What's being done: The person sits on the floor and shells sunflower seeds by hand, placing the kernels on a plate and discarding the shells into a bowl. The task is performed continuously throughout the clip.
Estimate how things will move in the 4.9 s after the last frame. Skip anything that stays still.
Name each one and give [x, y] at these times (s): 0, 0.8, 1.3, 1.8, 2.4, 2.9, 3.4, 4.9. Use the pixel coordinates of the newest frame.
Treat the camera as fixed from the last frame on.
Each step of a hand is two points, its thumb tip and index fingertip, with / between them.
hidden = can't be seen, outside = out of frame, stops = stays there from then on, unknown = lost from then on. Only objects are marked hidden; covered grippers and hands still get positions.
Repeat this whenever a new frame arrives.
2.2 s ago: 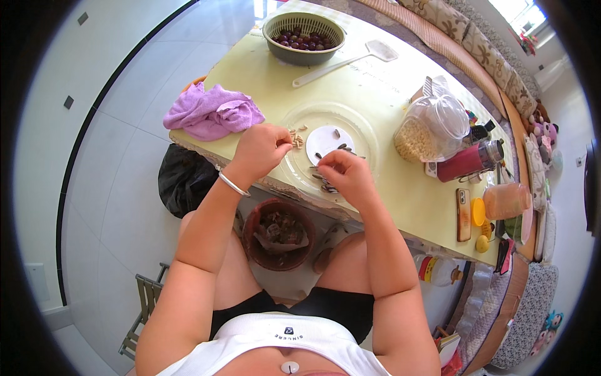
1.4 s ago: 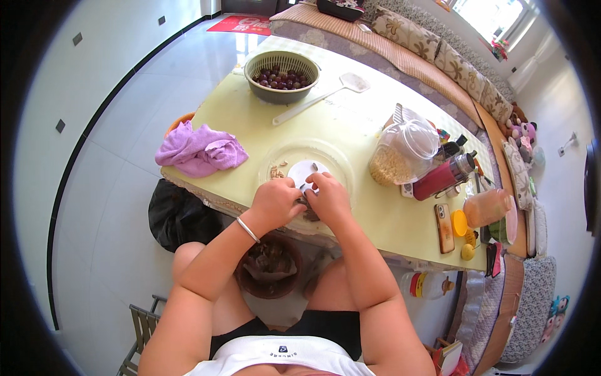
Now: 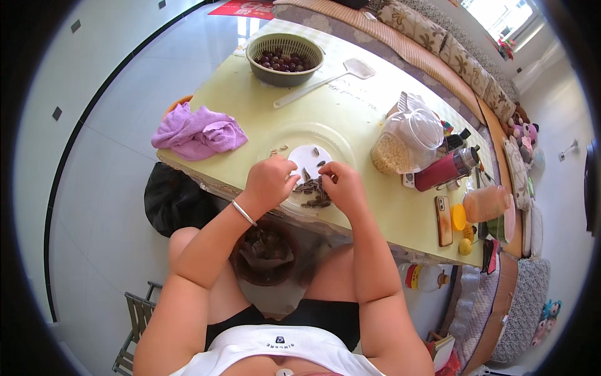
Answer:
striped sunflower seed: [319, 169] [318, 156] [303, 162] [304, 163] [300, 166] [298, 163] [309, 166] hidden
left hand: [297, 177]/[295, 170] [299, 176]/[298, 166] [297, 170]/[305, 161] [299, 171]/[303, 165] [298, 169]/[301, 162] [295, 165]/[297, 161] [292, 170]/[292, 165] [302, 190]/[304, 183]
right hand: [323, 177]/[323, 171] [323, 161]/[323, 158] [304, 165]/[302, 168] [302, 166]/[303, 170] [305, 165]/[305, 167] [304, 164]/[302, 164] [324, 155]/[314, 162] [316, 183]/[313, 176]

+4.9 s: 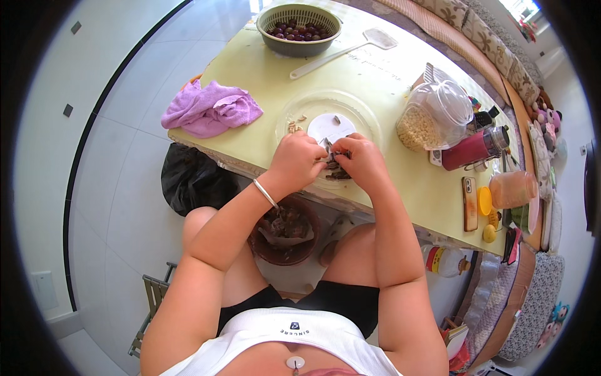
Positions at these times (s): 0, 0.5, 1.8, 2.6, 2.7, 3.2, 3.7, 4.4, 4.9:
striped sunflower seed: [330, 153] [329, 148] [320, 140] [320, 140] [326, 139] hidden hidden hidden hidden
left hand: [322, 165]/[324, 157] [322, 156]/[324, 148] [316, 146]/[320, 136] [315, 140]/[316, 134] [309, 134]/[310, 129] [295, 136]/[298, 131] [290, 165]/[294, 157] [301, 135]/[301, 133] [300, 135]/[299, 135]
right hand: [338, 157]/[334, 150] [334, 152]/[335, 150] [321, 142]/[321, 144] [325, 141]/[325, 143] [329, 138]/[329, 140] [309, 187]/[306, 184] [308, 220]/[297, 218] [303, 204]/[303, 203] [303, 185]/[302, 189]

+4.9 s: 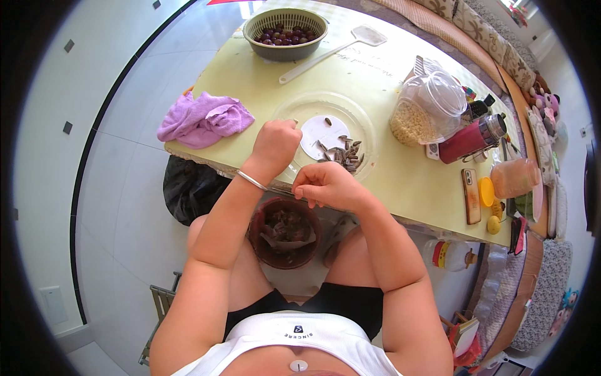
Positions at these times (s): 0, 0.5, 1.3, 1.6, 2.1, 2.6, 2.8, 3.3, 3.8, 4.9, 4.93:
handful of pale sunflower kernels: [294, 131] [313, 139] [337, 147] [333, 148] [332, 152] [333, 156] [331, 157] hidden hidden hidden hidden
left hand: [293, 139]/[292, 139] [307, 139]/[312, 134] [281, 126]/[283, 122] [293, 130]/[293, 124] [317, 155]/[317, 147] [317, 154]/[325, 145] [297, 135]/[305, 124] [274, 118]/[279, 112] [281, 125]/[286, 118] [313, 157]/[315, 142] [313, 157]/[315, 140]
right hand: [298, 189]/[297, 192] [333, 131]/[314, 134] [341, 123]/[324, 117] [347, 122]/[324, 109] [346, 124]/[321, 111] [334, 132]/[321, 112] [333, 132]/[319, 111] [384, 229]/[150, 249] [471, 166]/[147, 161] [365, 148]/[356, 139] [363, 149]/[354, 141]

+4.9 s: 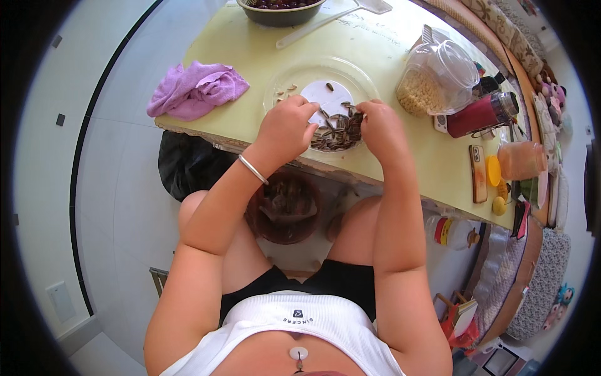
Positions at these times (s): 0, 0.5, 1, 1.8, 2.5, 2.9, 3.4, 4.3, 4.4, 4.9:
striped sunflower seed: [330, 86] [330, 86] [332, 91] [317, 102] [311, 102] [304, 105] [309, 105] stops
left hand: [314, 124]/[317, 107] [305, 124]/[313, 109] [306, 123]/[317, 107] [308, 109]/[317, 100] [306, 114]/[311, 103] [301, 112]/[306, 104] [303, 114]/[308, 106] stops
right hand: [368, 118]/[358, 109] [363, 116]/[358, 109] [340, 102]/[330, 96] [321, 108]/[318, 93] [309, 106]/[314, 110] [306, 105]/[309, 111] [307, 108]/[311, 113] [313, 105]/[314, 111] stops

